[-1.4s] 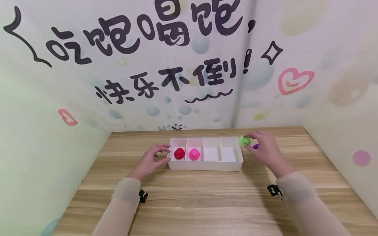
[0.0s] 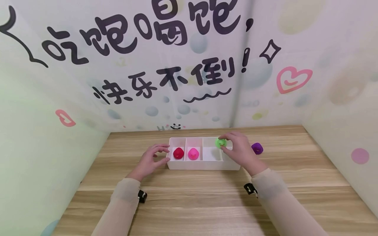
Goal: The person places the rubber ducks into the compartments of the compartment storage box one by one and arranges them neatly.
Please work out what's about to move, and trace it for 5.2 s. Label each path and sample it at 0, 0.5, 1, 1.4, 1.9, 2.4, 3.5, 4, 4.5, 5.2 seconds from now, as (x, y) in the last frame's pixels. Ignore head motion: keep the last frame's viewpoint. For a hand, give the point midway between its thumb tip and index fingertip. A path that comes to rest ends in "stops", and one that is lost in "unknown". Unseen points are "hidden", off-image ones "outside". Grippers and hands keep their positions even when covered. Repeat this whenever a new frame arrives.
green rubber duck: (221, 143) (214, 146) (212, 149) (210, 153) stops
right hand: (219, 143) (213, 146) (210, 150) (209, 152) (209, 153) (217, 145) (256, 148) (257, 148) (257, 148) (254, 146)

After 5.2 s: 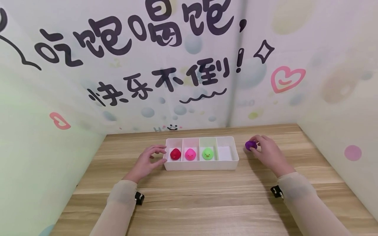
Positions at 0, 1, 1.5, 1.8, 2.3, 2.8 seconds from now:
purple rubber duck: (251, 146) (243, 140) (238, 140) (234, 140) (228, 143) (225, 149)
right hand: (250, 145) (241, 141) (237, 140) (233, 140) (227, 143) (224, 148)

